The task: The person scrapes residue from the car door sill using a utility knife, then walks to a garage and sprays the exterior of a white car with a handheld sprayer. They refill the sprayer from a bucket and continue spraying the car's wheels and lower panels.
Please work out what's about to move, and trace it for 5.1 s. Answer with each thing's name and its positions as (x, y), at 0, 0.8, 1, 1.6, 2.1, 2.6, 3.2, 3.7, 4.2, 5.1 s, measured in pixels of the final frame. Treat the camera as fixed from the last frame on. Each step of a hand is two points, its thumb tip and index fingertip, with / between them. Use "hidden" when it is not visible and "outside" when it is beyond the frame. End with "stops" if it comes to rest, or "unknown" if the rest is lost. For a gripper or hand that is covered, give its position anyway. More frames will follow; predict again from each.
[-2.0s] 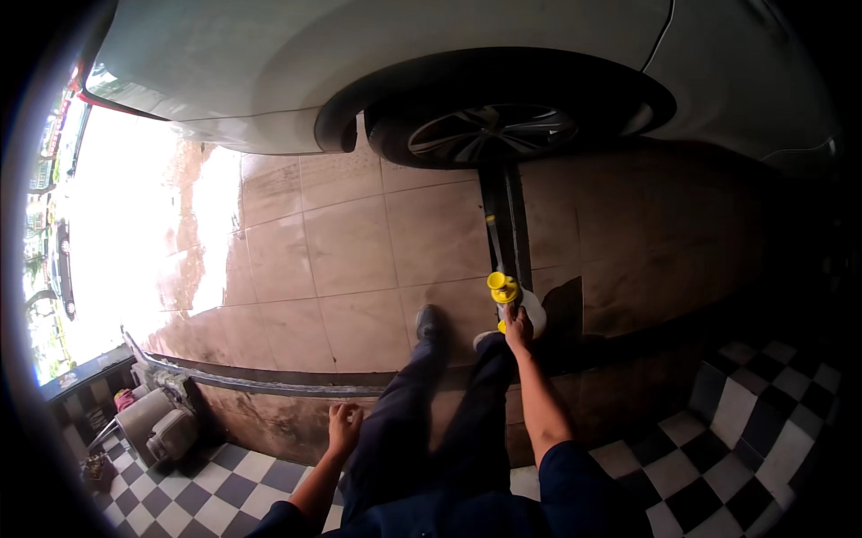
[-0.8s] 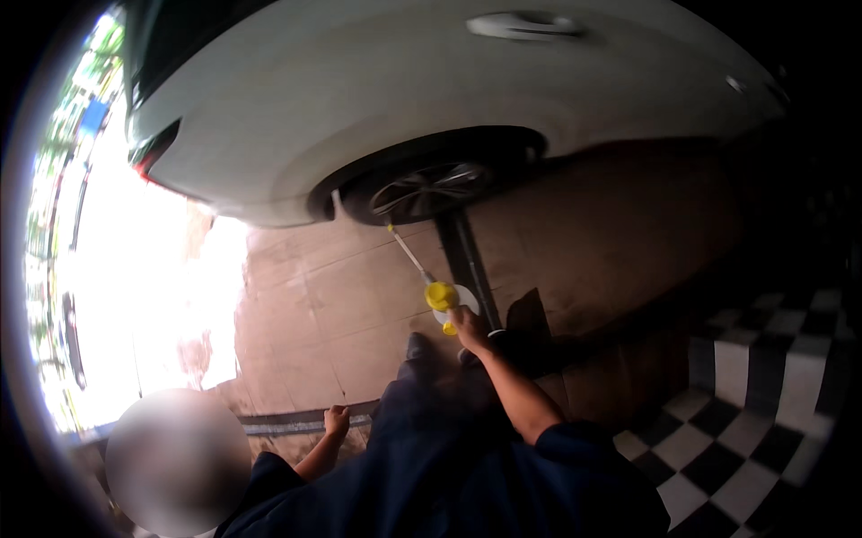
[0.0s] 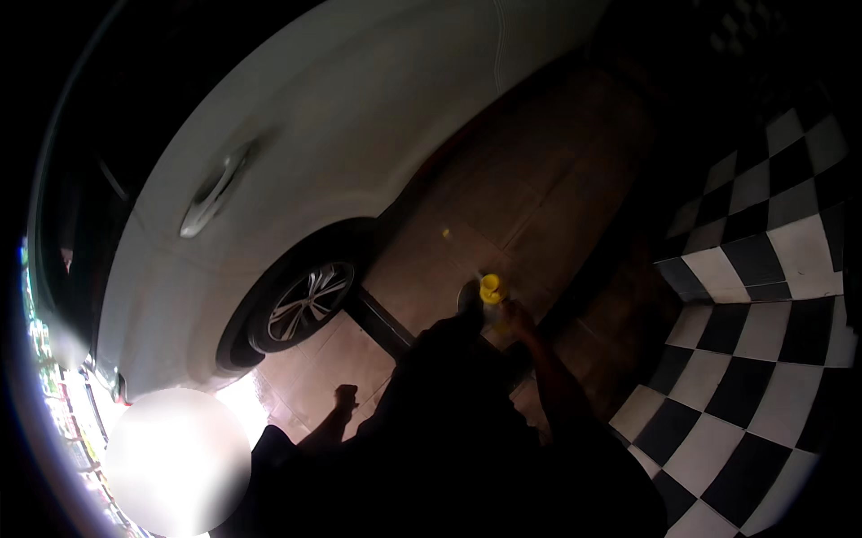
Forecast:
yellow sprayer pump head with wand: (492, 289) (590, 157) (597, 136) (641, 90) (655, 60) (665, 49) (682, 33) (681, 30) (668, 30) (680, 32)
translucent white sprayer bottle: (501, 307) (602, 177) (618, 146) (659, 101) (670, 68) (677, 52) (683, 33) (681, 28) (675, 38) (680, 30)
left hand: (359, 386)/(358, 386) (463, 215)/(461, 218) (493, 204)/(489, 207) (565, 69)/(562, 72) (642, 51)/(639, 53) (666, 40)/(660, 38) (684, 22)/(684, 21) (679, 20)/(676, 18) (667, 12)/(662, 9) (681, 21)/(678, 19)
right hand: (507, 302)/(510, 306) (595, 169)/(596, 177) (609, 142)/(612, 149) (650, 94)/(652, 102) (663, 64)/(666, 71) (670, 58)/(672, 62) (683, 46)/(683, 49) (681, 35)/(680, 37) (672, 33)/(674, 39) (681, 43)/(682, 46)

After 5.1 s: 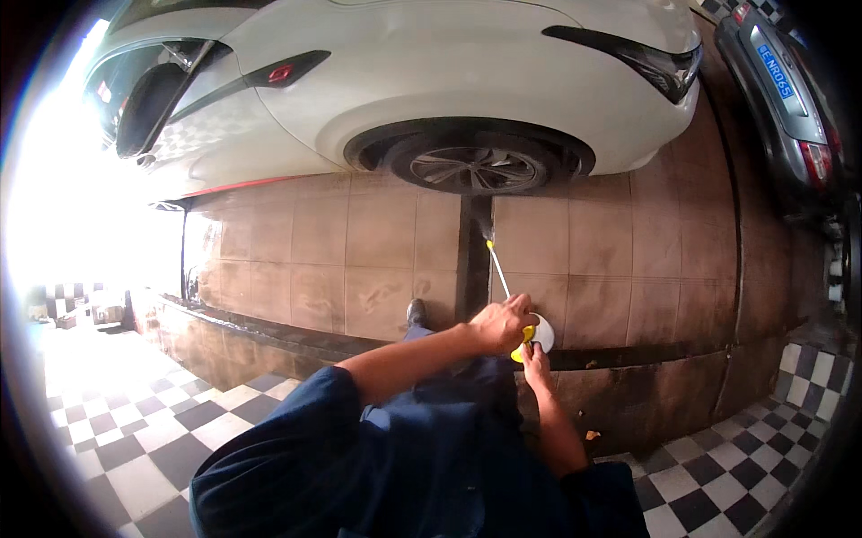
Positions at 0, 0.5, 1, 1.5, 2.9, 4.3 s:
yellow sprayer pump head with wand: (524, 335) (477, 316) (507, 271) (477, 281) (444, 246) (673, 274)
translucent white sprayer bottle: (537, 334) (484, 316) (518, 293) (483, 299) (458, 263) (685, 303)
left hand: (521, 332)/(530, 321) (476, 312)/(481, 288) (371, 347)/(369, 340) (360, 352)/(359, 349) (331, 398)/(331, 398) (517, 263)/(513, 266)
right hand: (520, 346)/(527, 348) (481, 338)/(486, 339) (502, 281)/(508, 291) (472, 291)/(473, 296) (446, 252)/(456, 259) (676, 292)/(675, 297)

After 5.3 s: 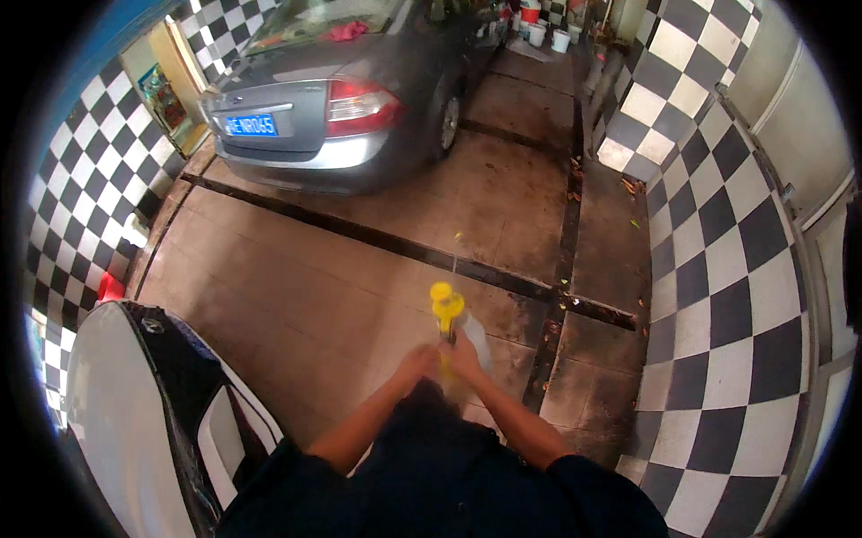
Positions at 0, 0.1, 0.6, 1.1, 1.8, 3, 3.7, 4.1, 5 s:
yellow sprayer pump head with wand: (446, 303) (463, 259) (504, 142) (528, 79) (548, 59) (548, 33) (519, 30) (521, 28) (532, 29)
translucent white sprayer bottle: (467, 340) (473, 296) (483, 161) (529, 89) (541, 58) hidden (524, 32) (521, 30) (531, 33)
left hand: (428, 347)/(434, 352) (447, 296)/(453, 300) (507, 153)/(494, 157) (525, 87)/(519, 88) (544, 63)/(541, 64) (546, 33)/(543, 34) (523, 30)/(521, 31) (525, 28)/(521, 28) (532, 32)/(530, 34)
right hand: (439, 339)/(449, 331) (449, 301)/(457, 294) (532, 165)/(534, 162) (540, 73)/(541, 69) (553, 58)/(554, 57) (564, 35)/(565, 36) (562, 40)/(563, 42) (538, 39)/(540, 42) (537, 36)/(538, 37)

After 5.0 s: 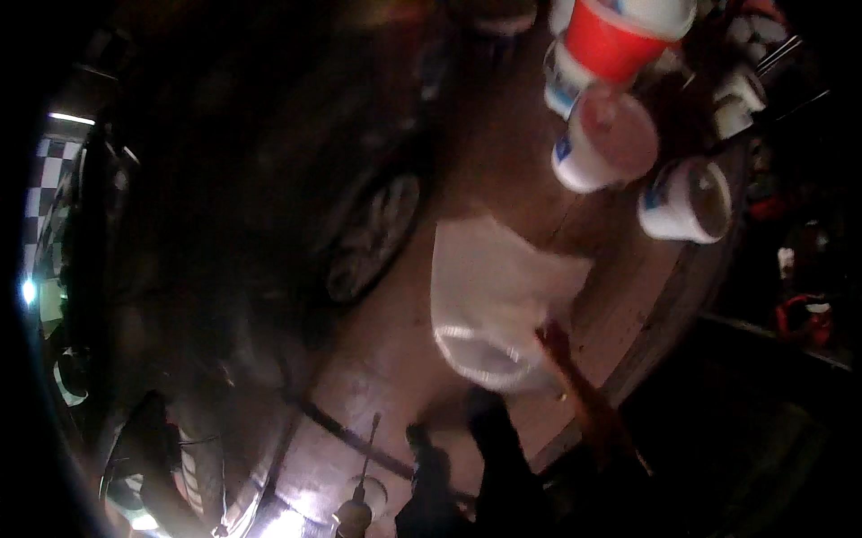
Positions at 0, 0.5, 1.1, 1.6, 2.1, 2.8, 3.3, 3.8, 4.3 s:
yellow sprayer pump head with wand: (354, 515) (340, 510) (315, 525) (408, 410) (471, 319) (809, 111) (821, 268) (643, 302) (552, 277)
translucent white sprayer bottle: (364, 498) hidden hidden hidden (508, 345) (722, 179) (709, 257) (613, 279) (547, 268)
sheet of bubble wrap: (498, 299) (494, 130) hidden hidden hidden hidden hidden hidden hidden
left hand: (366, 502)/(361, 493) (396, 393)/(396, 379) (634, 50)/(620, 75) outside (490, 268)/(492, 302) (839, 207)/(816, 220) (827, 315)/(808, 325) (676, 327)/(655, 325) (567, 290)/(557, 291)
right hand: (526, 328)/(533, 325) (668, 248)/(689, 261) unknown

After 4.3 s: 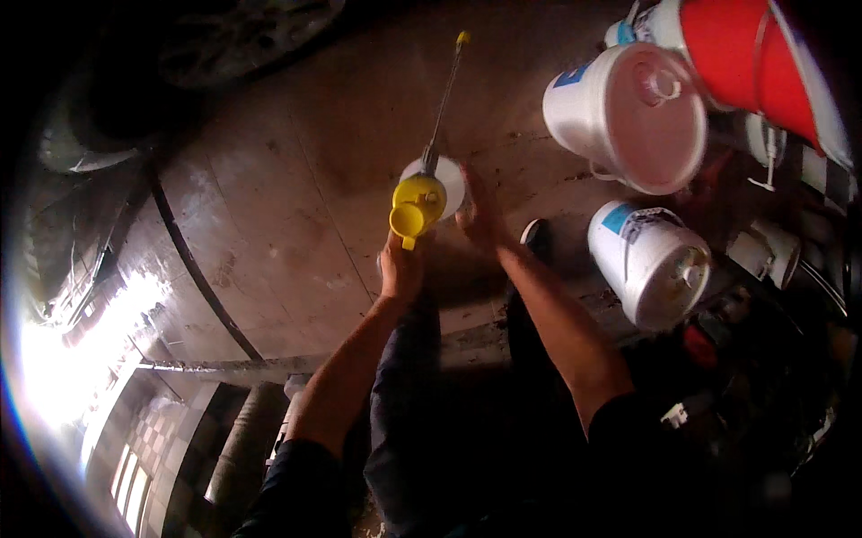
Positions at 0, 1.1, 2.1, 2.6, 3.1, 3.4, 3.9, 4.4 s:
yellow sprayer pump head with wand: (418, 204) (394, 198) (397, 195) (436, 183) (404, 197) (418, 196) (398, 192) (418, 194)
translucent white sprayer bottle: (436, 186) (402, 174) stops
left hand: (424, 235)/(414, 225) (419, 264)/(404, 254) (363, 402)/(358, 394) (373, 401)/(371, 395) (374, 403)/(370, 398) stops
right hand: (457, 210)/(463, 167) (406, 234)/(425, 216) (378, 254)/(381, 242) (466, 146)/(468, 152) (378, 260)/(381, 245) (450, 208)/(450, 208) (357, 208)/(364, 192) (466, 202)/(468, 202)

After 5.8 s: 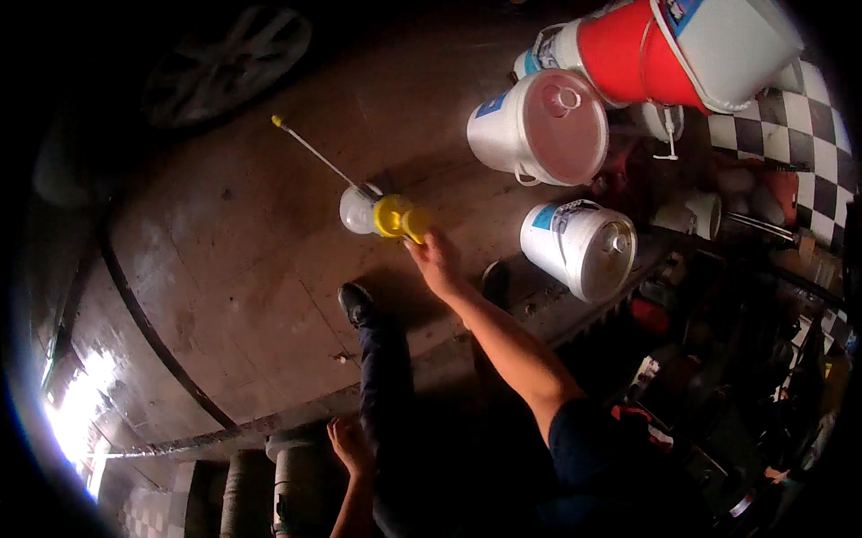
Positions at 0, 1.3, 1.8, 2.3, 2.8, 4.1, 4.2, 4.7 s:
yellow sprayer pump head with wand: (397, 218) (556, 152) stops
white bucket with stained spouted lid: (580, 249) (580, 249) (580, 249) (587, 254) (569, 251) (471, 282) stops
small white spout cap: (620, 243) (613, 238) (614, 158) hidden hidden hidden hidden hidden
left hand: (353, 425)/(351, 418) (481, 375)/(475, 370) (501, 344)/(495, 339) (570, 251)/(553, 237) (549, 236)/(538, 252) (381, 273)/(401, 292) stops
right hand: (412, 241)/(421, 230) (601, 241)/(609, 238) (594, 163)/(613, 148) (613, 296)/(606, 297) (631, 284)/(610, 276) (542, 325)/(522, 309) (540, 322)/(519, 307) (536, 327)/(516, 315)

